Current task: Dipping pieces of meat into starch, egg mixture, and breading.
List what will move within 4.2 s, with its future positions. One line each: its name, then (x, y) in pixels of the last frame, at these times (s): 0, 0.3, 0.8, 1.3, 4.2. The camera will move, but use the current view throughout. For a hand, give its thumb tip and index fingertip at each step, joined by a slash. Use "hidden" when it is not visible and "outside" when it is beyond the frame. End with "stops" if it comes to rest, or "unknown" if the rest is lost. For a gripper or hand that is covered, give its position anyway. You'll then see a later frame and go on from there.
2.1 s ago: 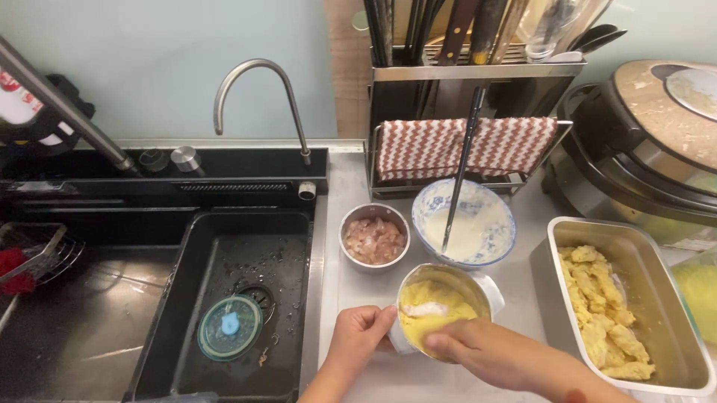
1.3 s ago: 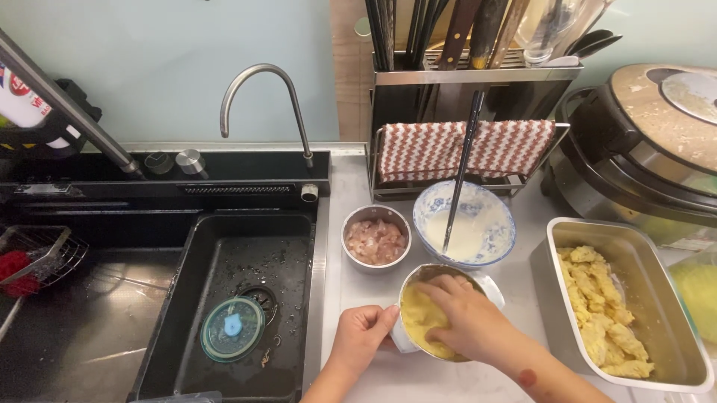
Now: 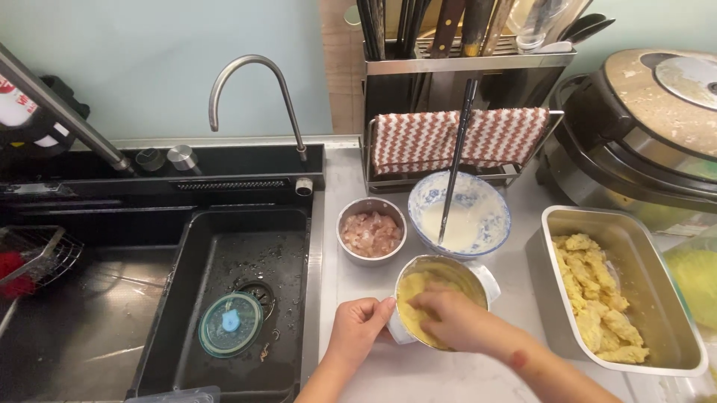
strip of meat: hidden hidden (427, 313) (423, 304) (573, 236)
left hand: (390, 302)/(394, 323) (390, 303)/(392, 324) (389, 304)/(394, 325) (389, 304)/(392, 325) (388, 316)/(380, 337)
right hand: (427, 323)/(414, 301) (423, 317)/(413, 296) (418, 319)/(409, 300) (421, 317)/(412, 290) (567, 215)/(556, 205)

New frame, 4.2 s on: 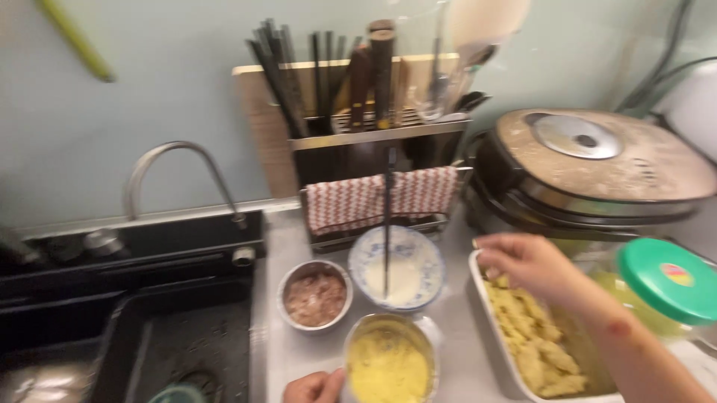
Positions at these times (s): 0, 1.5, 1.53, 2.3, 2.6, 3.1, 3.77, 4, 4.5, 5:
pair of black chopsticks: (389, 219) (374, 295) (374, 296) (474, 272) (478, 275) (449, 289) (484, 265) (477, 268) (453, 286) (474, 259)
strip of meat: hidden (295, 305) (294, 304) (379, 279) (387, 284) (380, 277) (395, 280) (395, 277) (385, 286) (377, 271)
right hand: (484, 257)/(476, 247) (372, 280)/(362, 290) (373, 279)/(362, 290) (478, 254)/(466, 260) (473, 262)/(464, 264) (436, 288)/(431, 280) (492, 241)/(472, 260) (475, 252)/(462, 260) (436, 292)/(430, 278) (498, 232)/(473, 254)

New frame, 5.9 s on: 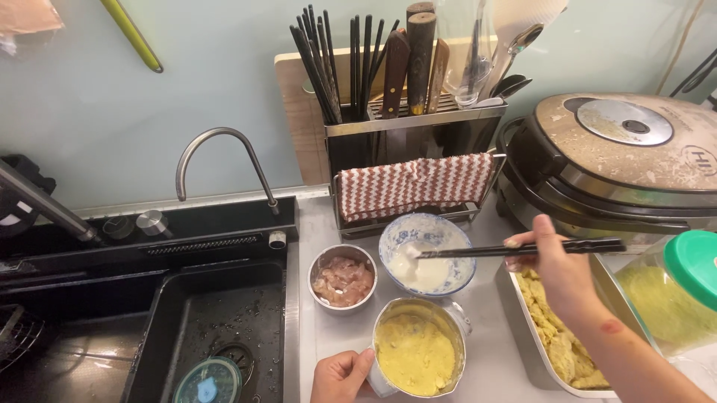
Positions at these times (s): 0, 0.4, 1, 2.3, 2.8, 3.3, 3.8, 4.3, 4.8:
pair of black chopsticks: (520, 250) (556, 238) (598, 260) (417, 207) stops
strip of meat: (410, 260) (438, 238) (428, 305) (409, 350) hidden hidden hidden hidden hidden
right hand: (539, 222)/(512, 246) (587, 207)/(555, 230) (598, 227)/(571, 259) (414, 353)/(417, 374) (414, 350)/(406, 326) (405, 374)/(389, 330) (404, 367)/(382, 344) (405, 367)/(388, 339) (405, 367)/(387, 336)

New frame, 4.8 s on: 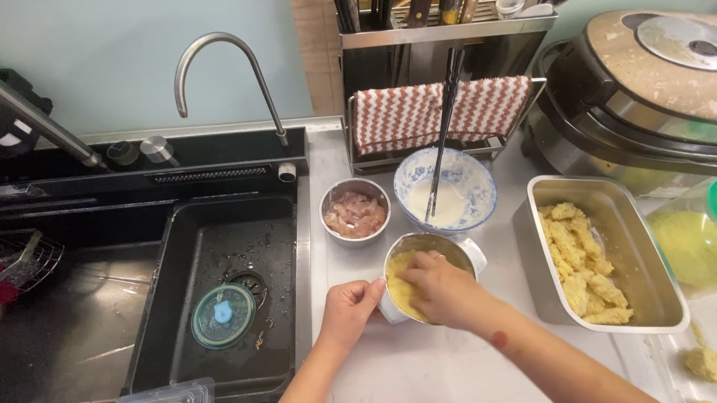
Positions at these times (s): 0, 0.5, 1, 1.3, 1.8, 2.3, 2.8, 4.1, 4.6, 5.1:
strip of meat: hidden hidden (412, 291) (415, 293) (412, 288) (407, 286) (415, 285) (426, 277) (604, 224) hidden
right hand: (417, 302)/(400, 272) (417, 297)/(402, 281) (411, 301)/(401, 278) (413, 303)/(401, 284) (413, 303)/(397, 275) (413, 295)/(398, 277) (415, 294)/(404, 277) (430, 290)/(420, 274) (613, 216)/(602, 208) (445, 277)/(448, 277)

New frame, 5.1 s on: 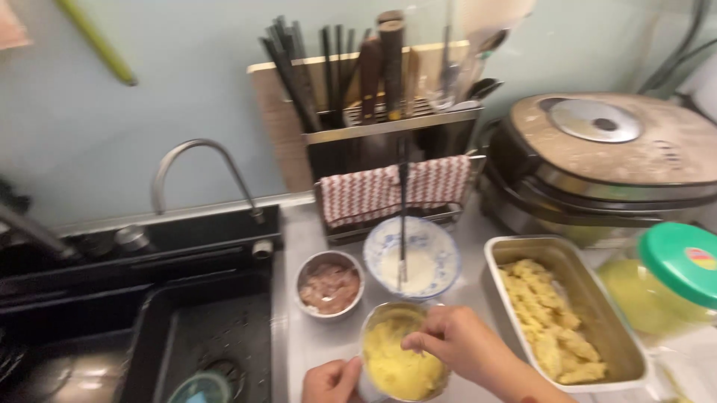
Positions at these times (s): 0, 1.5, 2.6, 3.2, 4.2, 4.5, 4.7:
pair of black chopsticks: (403, 213) (451, 217) (432, 237) (485, 251) (474, 275) (494, 249) (496, 248)
strip of meat: hidden hidden (332, 255) (404, 266) (402, 272) (404, 272) (419, 267)
right hand: (413, 342)/(418, 342) (415, 220)/(412, 225) (441, 212)/(420, 236) (453, 253)/(448, 247) (445, 266)/(445, 273) (483, 226)/(468, 251) (467, 238)/(468, 252)

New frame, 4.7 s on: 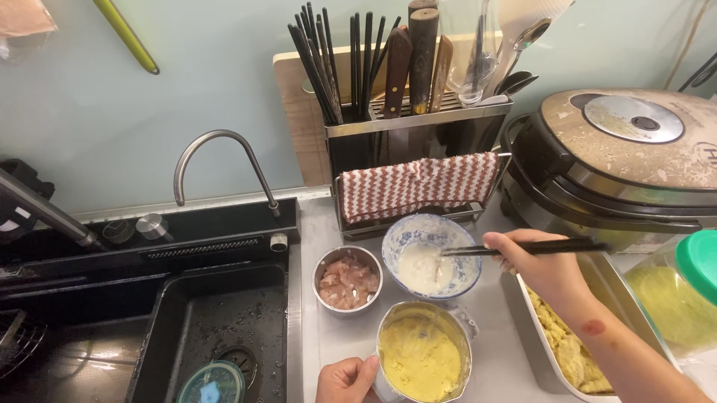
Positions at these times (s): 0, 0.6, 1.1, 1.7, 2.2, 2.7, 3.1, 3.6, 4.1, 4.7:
pair of black chopsticks: (521, 249) (489, 277) (499, 241) (571, 233) (579, 240) (593, 241) (541, 290) (472, 207) (418, 207) (418, 207)
strip of meat: (437, 264) (420, 270) (402, 261) (454, 228) (455, 226) (462, 222) (426, 336) (411, 355) (411, 355) hidden
left hand: (373, 361)/(372, 387) (372, 361)/(371, 386) (372, 360)/(372, 384) (367, 359)/(367, 384) (366, 357)/(366, 380) (367, 355)/(375, 374) stops
right hand: (492, 237)/(492, 251) (455, 282)/(454, 269) (510, 214)/(489, 237) (589, 207)/(560, 228) (599, 215)/(567, 235) (616, 216)/(581, 235) (539, 255)/(525, 288) (471, 163)/(458, 211) (426, 257)/(433, 253) (406, 361)/(407, 361)

